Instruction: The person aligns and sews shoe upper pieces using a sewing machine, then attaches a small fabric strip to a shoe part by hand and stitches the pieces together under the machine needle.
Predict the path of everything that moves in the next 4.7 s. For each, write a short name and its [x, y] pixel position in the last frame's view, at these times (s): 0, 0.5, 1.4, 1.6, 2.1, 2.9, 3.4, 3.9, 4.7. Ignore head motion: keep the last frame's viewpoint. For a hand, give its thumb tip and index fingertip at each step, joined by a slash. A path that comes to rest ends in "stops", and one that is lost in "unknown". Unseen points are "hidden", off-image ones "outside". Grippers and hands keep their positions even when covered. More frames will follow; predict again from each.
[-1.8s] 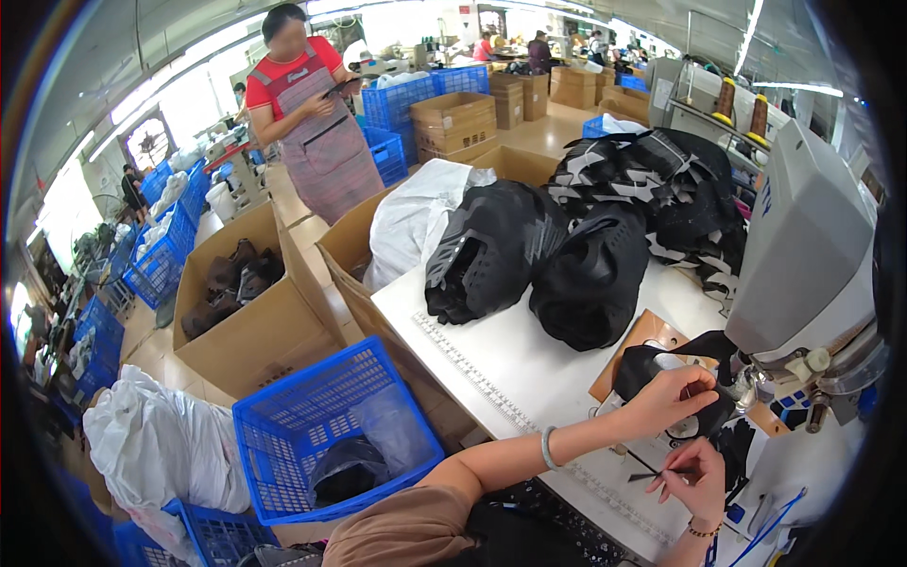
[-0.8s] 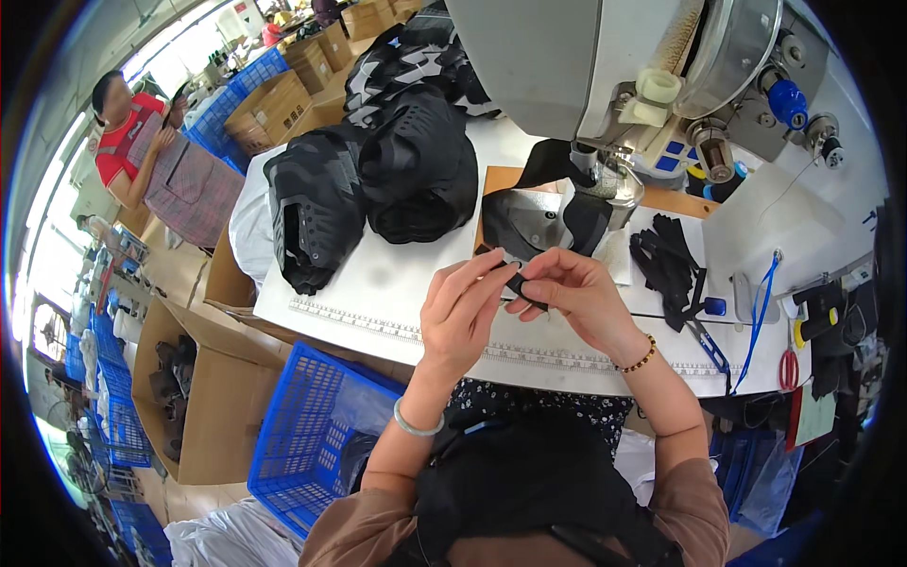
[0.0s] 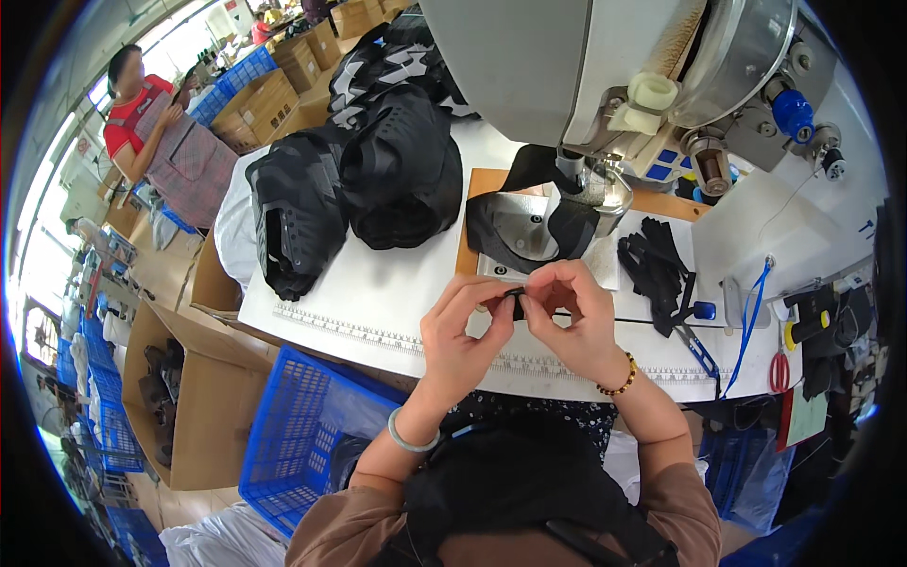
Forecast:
small black fabric strip: [517, 301] [505, 292] [532, 314] [523, 314] [497, 314] [490, 309] [491, 303] [486, 321] [490, 330]
left hand: [506, 304]/[510, 285] [491, 313]/[489, 296] [527, 329]/[520, 322] [514, 328]/[509, 316] [481, 330]/[474, 317] [475, 323]/[468, 314] [483, 310]/[477, 303] [478, 329]/[476, 325] [481, 333]/[480, 333]
right hand: [523, 307]/[532, 291] [512, 300]/[511, 289] [541, 317]/[541, 301] [541, 316]/[540, 306] [511, 314]/[509, 299] [504, 300]/[506, 288] [498, 317]/[504, 307] [500, 325]/[499, 323] [500, 330]/[496, 331]

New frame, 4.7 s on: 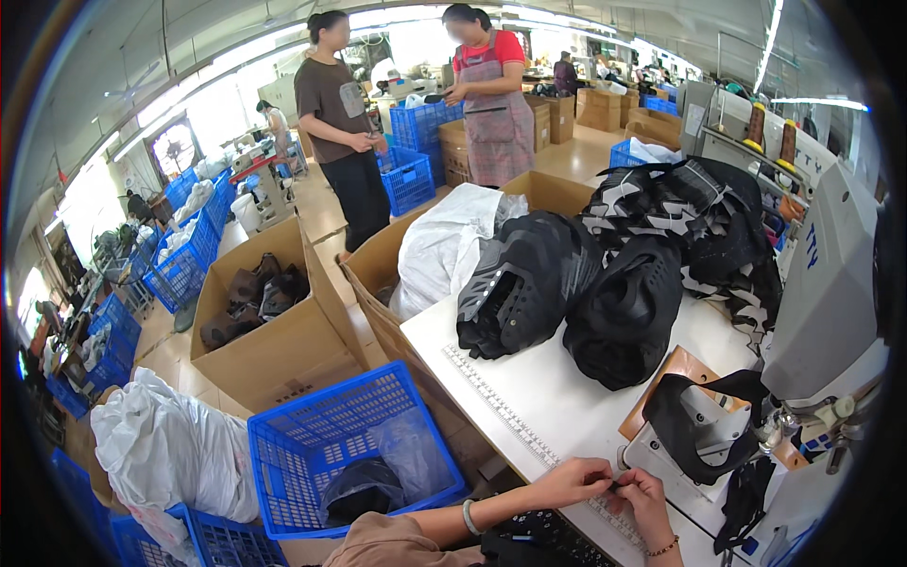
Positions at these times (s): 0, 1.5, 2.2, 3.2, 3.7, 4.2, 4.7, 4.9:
right hand: [622, 489]/[618, 487] [606, 491]/[617, 480] [604, 492]/[618, 480] [602, 493]/[616, 480] [606, 489]/[618, 478] [616, 483]/[618, 482] stops

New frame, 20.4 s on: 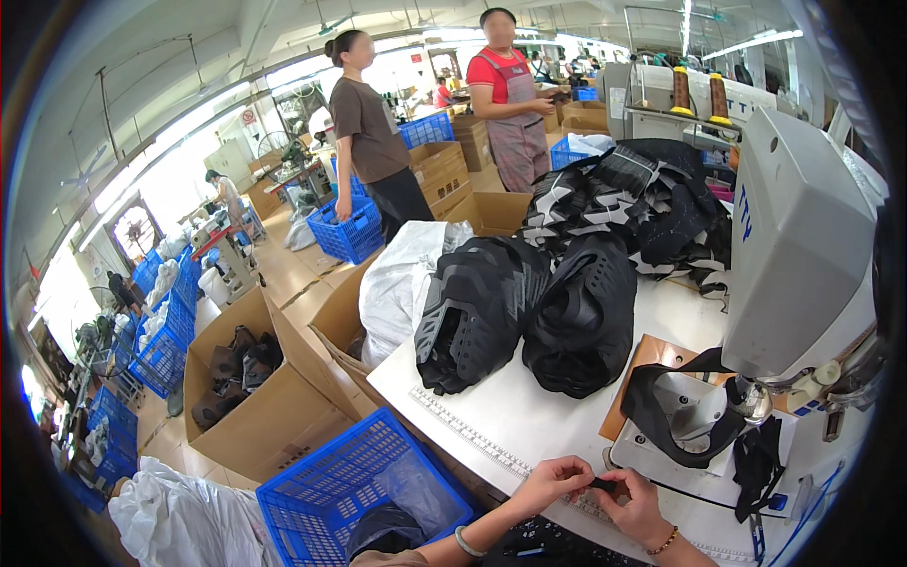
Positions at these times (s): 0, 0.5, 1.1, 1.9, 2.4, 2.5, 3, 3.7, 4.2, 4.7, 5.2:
small black fabric strip: [602, 483] [603, 483] [604, 482] [608, 481] [588, 463] [591, 459] [598, 461] [602, 463] [594, 472] [609, 462] [618, 461]
left hand: [588, 478]/[592, 478] [588, 477]/[591, 478] [590, 477]/[593, 477] [594, 481]/[596, 479] [580, 464]/[583, 461] [580, 460]/[584, 457] [585, 458]/[588, 457] [589, 463]/[591, 453] [587, 472]/[589, 460] [611, 458]/[600, 460] [618, 455]/[610, 460]

